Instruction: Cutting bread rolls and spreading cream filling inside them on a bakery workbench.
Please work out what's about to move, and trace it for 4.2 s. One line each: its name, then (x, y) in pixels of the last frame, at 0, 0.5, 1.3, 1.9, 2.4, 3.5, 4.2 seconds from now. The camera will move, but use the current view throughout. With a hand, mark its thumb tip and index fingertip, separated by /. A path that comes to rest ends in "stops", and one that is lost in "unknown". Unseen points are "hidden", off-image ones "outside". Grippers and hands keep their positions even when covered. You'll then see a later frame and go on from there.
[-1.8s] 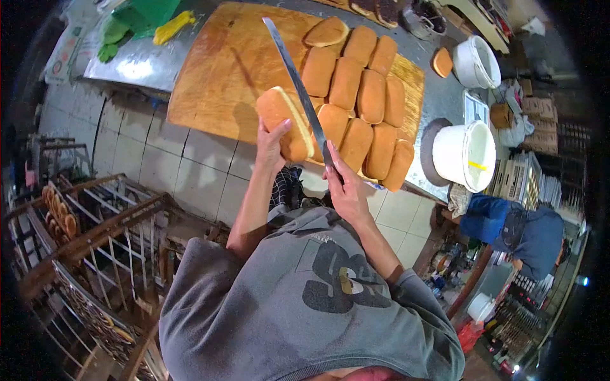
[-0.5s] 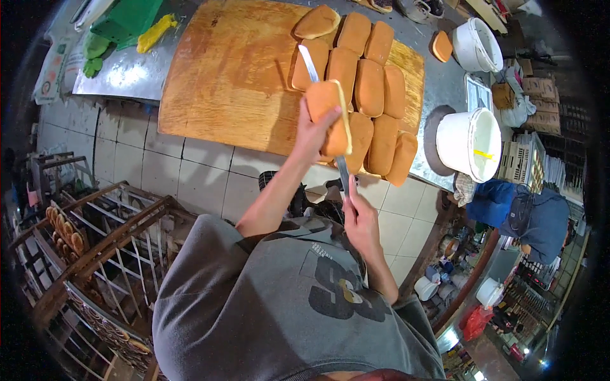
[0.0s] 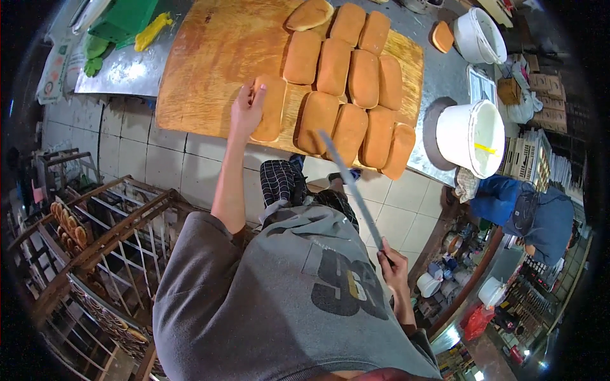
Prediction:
long bread knife: (356, 195) (374, 161) (304, 83) (340, 72) (337, 159) (391, 130) (348, 139)
oblong bread roll: (317, 122) (325, 123) (293, 112) (341, 118) (332, 111) (301, 114) (301, 114)
oblong bread roll: (348, 134) (348, 134) (348, 134) (348, 134) (348, 134) (345, 140) (322, 94)
left hand: (261, 87)/(254, 83) (329, 125)/(301, 101) (302, 102)/(286, 80) (351, 109)/(331, 86) (341, 96)/(324, 82) (345, 134)/(336, 114) (329, 79)/(309, 63)
right hand: (378, 255)/(380, 240) (379, 231)/(385, 214) (326, 153)/(330, 124) (353, 185)/(361, 159) (351, 219)/(356, 199) (376, 213)/(387, 192) (351, 215)/(360, 193)

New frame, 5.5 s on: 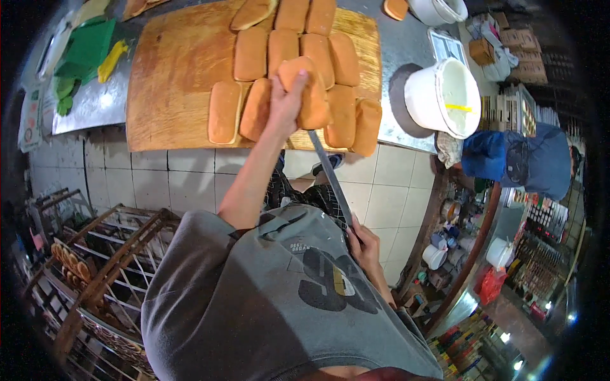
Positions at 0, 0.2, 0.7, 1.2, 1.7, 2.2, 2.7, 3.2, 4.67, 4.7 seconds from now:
long bread knife: (327, 167) (358, 205) (393, 179) (381, 111) (337, 78) (332, 140) (344, 164) (349, 179) (389, 88) (386, 84)
oblong bread roll: (305, 92) (303, 109) (297, 113) stops
oblong bread roll: (340, 116) (340, 116) (332, 110) (331, 119) (325, 117) (311, 98) (336, 115) (356, 137) (316, 111) (316, 111)
oblong bread roll: (366, 127) (366, 127) (366, 127) (366, 127) (366, 127) (366, 127) (366, 127) (366, 127) (354, 118) (353, 118)
left hand: (304, 72)/(297, 70) (303, 90)/(283, 81) (335, 114)/(305, 102) (324, 115)/(318, 103) (334, 112)/(316, 93) (318, 91)/(295, 70) (347, 109)/(330, 90) (364, 124)/(354, 109) (367, 122)/(352, 101) (366, 120)/(350, 99)
right hand: (350, 230)/(352, 214) (372, 258)/(376, 246) (408, 234)/(412, 222) (398, 190)/(402, 168) (353, 155)/(357, 128) (336, 217)/(343, 197) (339, 226)/(347, 207) (346, 217)/(356, 197) (394, 162)/(401, 140) (392, 158)/(401, 136)

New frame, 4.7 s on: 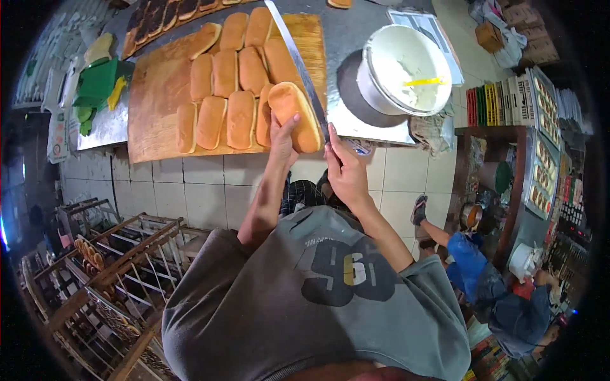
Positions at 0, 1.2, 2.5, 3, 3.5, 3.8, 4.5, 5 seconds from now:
long bread knife: (302, 74) (283, 161) (367, 188) (315, 125) (163, 73) (150, 75) (176, 65) (219, 126)
oblong bread roll: (295, 116) (279, 111) (302, 112) stops
oblong bread roll: (201, 77) (201, 77) (201, 77) (216, 77) (170, 97) (166, 100) (194, 96) (200, 92)
left hand: (299, 116)/(288, 99) (285, 111)/(278, 93) (201, 84)/(187, 78) (222, 77)/(204, 77) (160, 94)/(171, 84) (164, 95)/(166, 86) (192, 88)/(186, 78) (195, 81)/(194, 76)
right hand: (329, 151)/(332, 125) (285, 210)/(288, 191) (374, 240)/(376, 241) (326, 192)/(329, 188) (192, 132)/(188, 106) (184, 126)/(174, 104) (216, 145)/(209, 121) (231, 163)/(226, 142)

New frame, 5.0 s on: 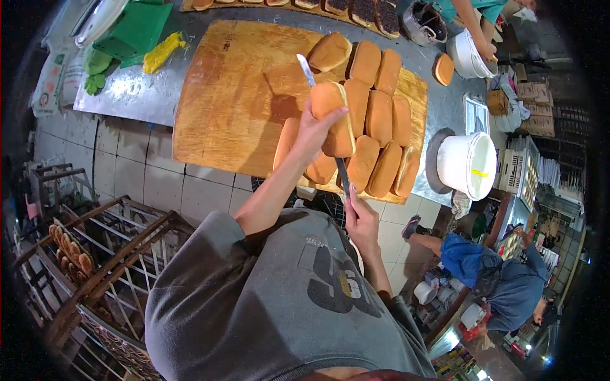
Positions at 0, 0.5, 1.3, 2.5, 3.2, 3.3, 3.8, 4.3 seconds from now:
long bread knife: (340, 164) (368, 203) (368, 87) (347, 160) (370, 202) (382, 199) (409, 166) (378, 80)
oblong bread roll: (334, 119) (307, 87) (303, 91) stops
oblong bread roll: (356, 103) (356, 103) (332, 110) (342, 100) (341, 107) stops
oblong bread roll: (379, 117) (379, 117) (379, 117) (379, 117) (379, 117) (379, 117) (373, 117) (361, 110)
left hand: (346, 111)/(328, 96) (319, 77)/(301, 60) (338, 105)/(326, 91) (352, 89)/(343, 79) (357, 97)/(337, 72) (377, 107)/(361, 79) (378, 117)/(358, 97) (362, 98)/(354, 86)
right hand: (346, 206)/(351, 186) (376, 264)/(384, 249) (371, 167)/(377, 144) (344, 213)/(354, 193) (365, 264)/(373, 250) (371, 259)/(381, 247) (403, 225)/(411, 212) (388, 159)/(397, 135)

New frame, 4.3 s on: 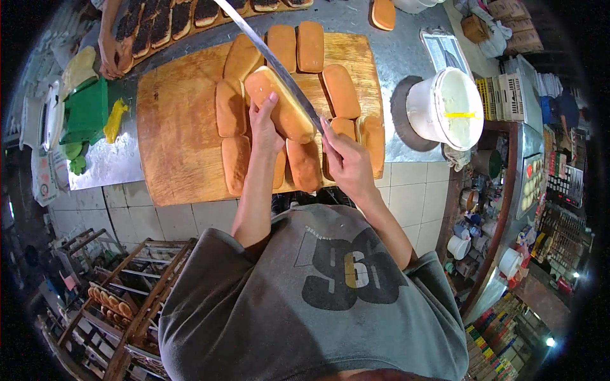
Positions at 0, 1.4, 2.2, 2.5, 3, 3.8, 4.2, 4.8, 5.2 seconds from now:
long bread knife: (278, 69) (332, 161) (387, 174) (397, 161) (395, 133) (288, 77) (324, 149) (360, 164) (374, 154)
oblong bread roll: (280, 105) (326, 112) (310, 95) stops
oblong bread roll: (341, 91) (341, 91) (341, 91) (342, 91) (309, 75) (279, 115) (300, 102) (351, 128) (376, 106)
left hand: (273, 93)/(270, 82) (333, 92)/(320, 83) (338, 71)/(322, 58) (338, 86)/(329, 68) (291, 54)/(298, 50) (293, 113)/(279, 89) (310, 94)/(295, 73) (361, 112)/(356, 99) (384, 103)/(379, 91)
right hand: (326, 145)/(322, 118) (335, 194)/(341, 172) (406, 231)/(409, 218) (408, 222)/(406, 217) (390, 209)/(401, 188) (313, 170)/(318, 137) (323, 227)/(329, 205) (351, 202)/(361, 180) (376, 196)/(377, 180)

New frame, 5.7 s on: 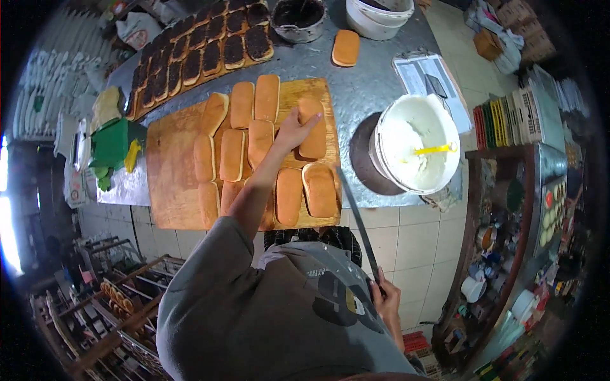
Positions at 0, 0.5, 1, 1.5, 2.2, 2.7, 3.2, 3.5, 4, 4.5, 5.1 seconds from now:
long bread knife: (360, 224) (365, 217) (260, 117) (217, 128) (263, 192) (293, 191) (342, 204) (330, 170) (218, 104) (234, 157) (258, 185)
oblong bread roll: (267, 98) (268, 97) (221, 115) (203, 136) (241, 150) (275, 132) (282, 96) stops
oblong bread roll: (242, 105) (242, 105) (242, 105) (242, 105) (242, 105) (242, 105) (246, 104) (249, 103) (222, 131) (200, 136) (231, 143)
left hand: (318, 113)/(310, 110) (278, 83)/(268, 75) (218, 109)/(227, 99) (205, 128)/(204, 113) (245, 145)/(240, 127) (278, 122)/(274, 112) (257, 89)/(234, 84) (258, 101)/(237, 94) (224, 129)/(216, 113) (210, 127)/(202, 112) (244, 133)/(243, 118)
right hand: (372, 283)/(378, 268) (373, 280)/(381, 266) (290, 194)/(288, 170) (248, 201)/(239, 177) (268, 238)/(271, 219) (306, 252)/(308, 231) (358, 268)/(362, 253) (353, 239)/(356, 221) (254, 171)/(248, 142) (253, 227)/(249, 205) (265, 242)/(265, 223)

